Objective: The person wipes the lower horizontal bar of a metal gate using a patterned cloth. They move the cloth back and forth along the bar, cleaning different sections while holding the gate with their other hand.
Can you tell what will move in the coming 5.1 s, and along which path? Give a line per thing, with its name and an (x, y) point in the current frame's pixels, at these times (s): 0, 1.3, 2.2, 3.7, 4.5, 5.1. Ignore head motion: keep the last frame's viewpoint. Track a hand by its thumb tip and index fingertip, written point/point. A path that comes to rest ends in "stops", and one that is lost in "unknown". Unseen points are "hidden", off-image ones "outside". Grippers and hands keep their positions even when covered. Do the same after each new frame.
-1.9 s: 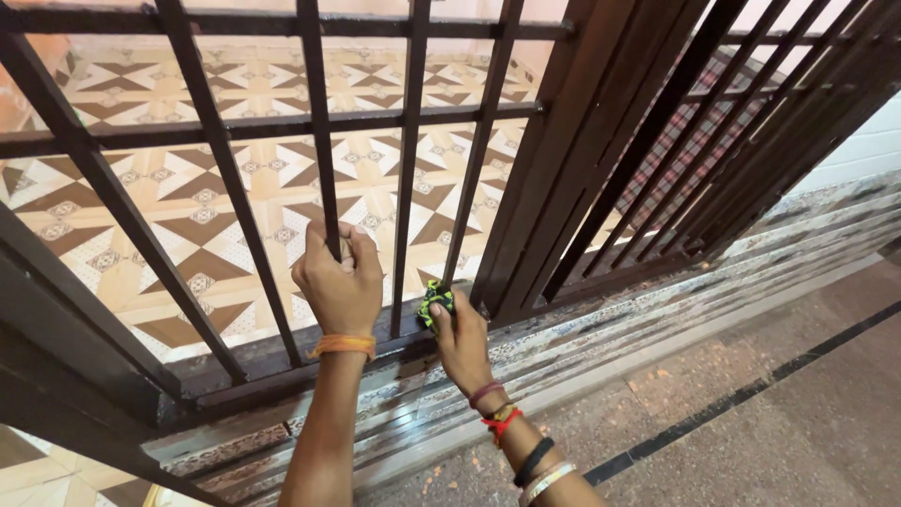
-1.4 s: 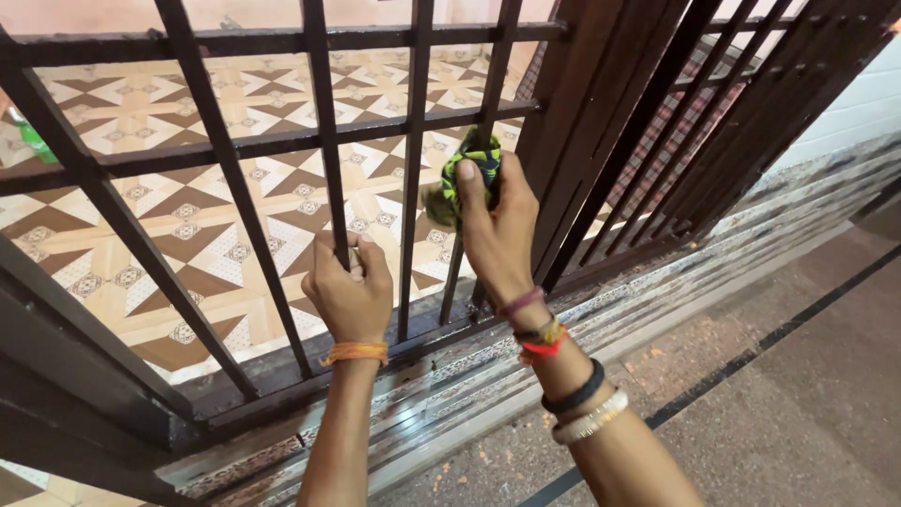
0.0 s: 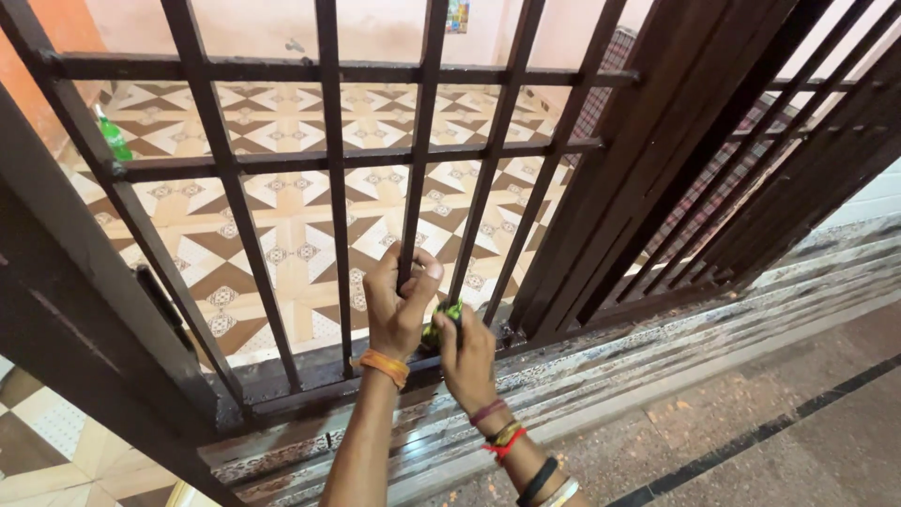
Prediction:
green and black patterned cloth: (443, 321) (334, 369) (374, 365) (469, 339) (468, 332) (293, 395)
left hand: (434, 266)/(433, 271) (433, 273)/(424, 272) (428, 269)/(419, 267) stops
right hand: (443, 313)/(444, 316) (317, 443)/(325, 391) (364, 419)/(360, 388) (445, 377)/(458, 356) (444, 369)/(457, 356) (279, 460)/(291, 411)

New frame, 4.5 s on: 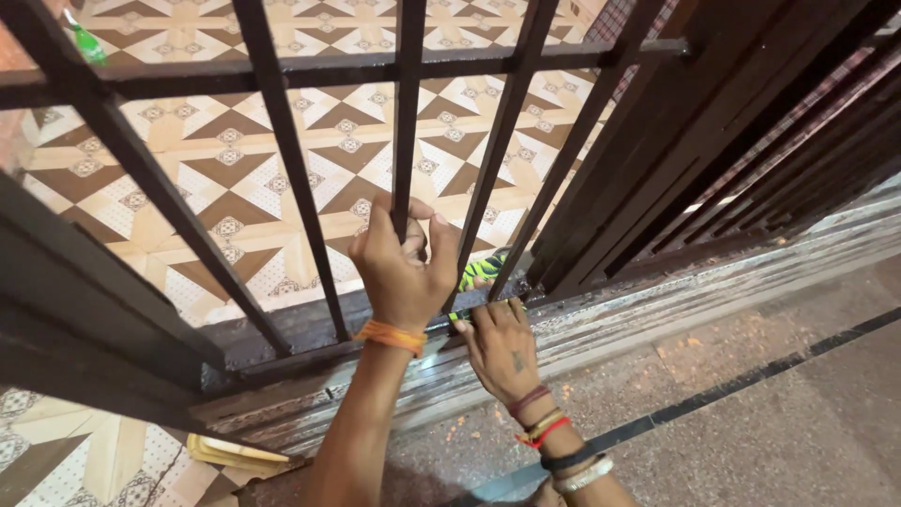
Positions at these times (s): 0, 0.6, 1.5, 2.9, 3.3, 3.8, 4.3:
green and black patterned cloth: (483, 282) (291, 346) (300, 345) (473, 285) (300, 348) (472, 297) (304, 339)
left hand: (436, 212)/(423, 214) (433, 215)/(420, 210) (431, 214)/(417, 206) (420, 214)/(409, 217) (434, 217)/(423, 212) (425, 219)/(418, 217) (436, 257)/(405, 213)
right hand: (455, 323)/(469, 308) (279, 414)/(289, 362) (282, 411)/(294, 351) (423, 341)/(431, 301) (290, 420)/(315, 364) (442, 344)/(462, 315) (300, 407)/(298, 351)

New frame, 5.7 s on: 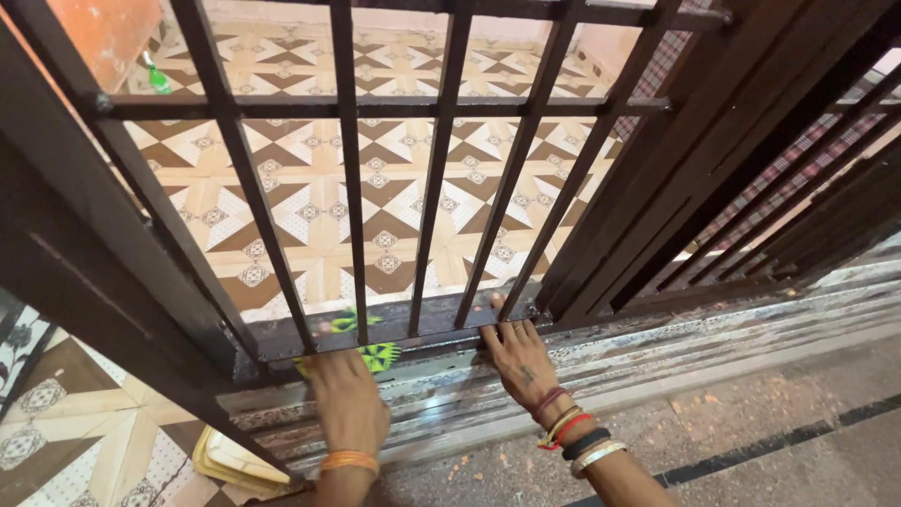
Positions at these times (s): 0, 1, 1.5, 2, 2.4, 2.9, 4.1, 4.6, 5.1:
green and black patterned cloth: (355, 345) (326, 339) (427, 311) (424, 315) (343, 345) (452, 322) (323, 338) (429, 323) (334, 346)
left hand: (379, 402)/(347, 337) (354, 409)/(338, 325) (450, 376)/(452, 298) (436, 370)/(443, 307) (357, 406)/(362, 338) (466, 383)/(468, 313) (367, 404)/(343, 324) (457, 393)/(444, 332) (364, 411)/(356, 334)
right hand: (489, 357)/(483, 314) (488, 351)/(485, 297) stops

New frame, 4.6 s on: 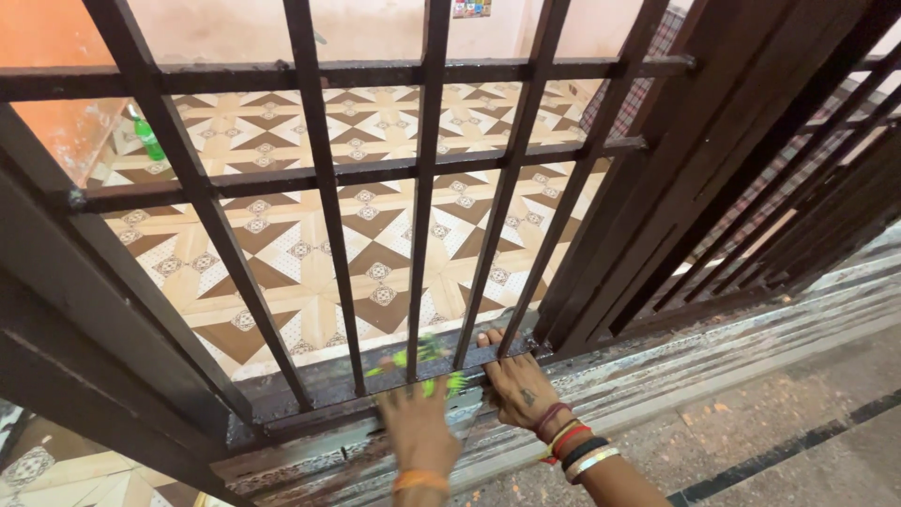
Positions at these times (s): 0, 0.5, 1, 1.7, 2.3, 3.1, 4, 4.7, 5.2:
green and black patterned cloth: (425, 369) (330, 402) (445, 376) (452, 369) (352, 390) (319, 395) (356, 390) (450, 375) (348, 395)
left hand: (459, 441)/(442, 376) (365, 469)/(352, 387) (443, 443)/(458, 366) (475, 430)/(476, 350) (393, 445)/(374, 370) (355, 464)/(333, 386) (395, 453)/(375, 366) (473, 438)/(470, 358) (401, 458)/(372, 379)

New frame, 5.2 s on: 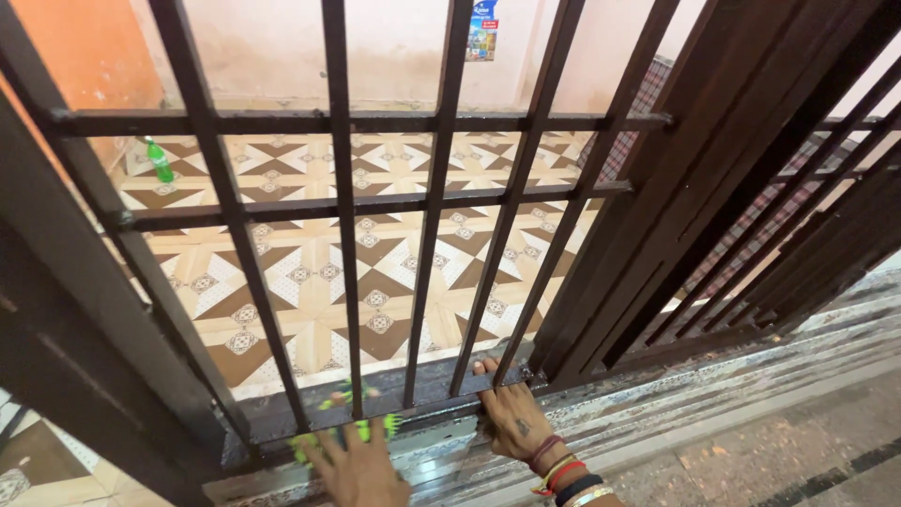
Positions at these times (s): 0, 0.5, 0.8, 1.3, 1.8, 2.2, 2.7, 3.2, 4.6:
green and black patterned cloth: (345, 420) (439, 392) (318, 422) (430, 403) (387, 404) (405, 420) (412, 395) (320, 418) (341, 422)
left hand: (396, 486)/(370, 404) (463, 463)/(462, 382) (345, 485)/(333, 409) (448, 484)/(445, 399) (414, 474)/(408, 409) (417, 468)/(429, 414) (432, 458)/(435, 389) (348, 481)/(334, 398) (372, 499)/(359, 418)

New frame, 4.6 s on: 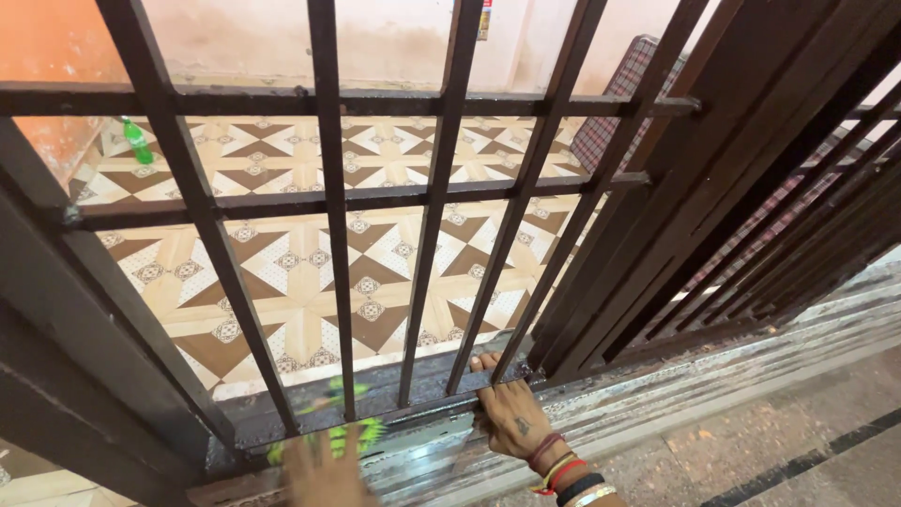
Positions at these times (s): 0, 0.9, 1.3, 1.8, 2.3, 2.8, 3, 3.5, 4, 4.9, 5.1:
green and black patterned cloth: (332, 424) (300, 425) (451, 388) (386, 405) (476, 375) (480, 386) (503, 414) (331, 428) (421, 412) (435, 403) (370, 431)
left hand: (366, 502)/(351, 420) (349, 493)/(324, 410) (462, 452)/(468, 378) (427, 457)/(413, 411) (507, 415)/(496, 363) (519, 433)/(503, 377) (511, 452)/(514, 396) (383, 477)/(357, 424) (426, 469)/(438, 400) (452, 459)/(461, 397) (376, 486)/(381, 428)
right hand: (491, 417)/(479, 363) (489, 422)/(475, 361) (495, 420)/(480, 365) (500, 438)/(485, 393) (556, 447)/(555, 403) (553, 472)/(539, 422) (548, 473)/(539, 427) (536, 465)/(539, 423) (474, 453)/(472, 426) (487, 447)/(476, 406) (510, 453)/(495, 405)

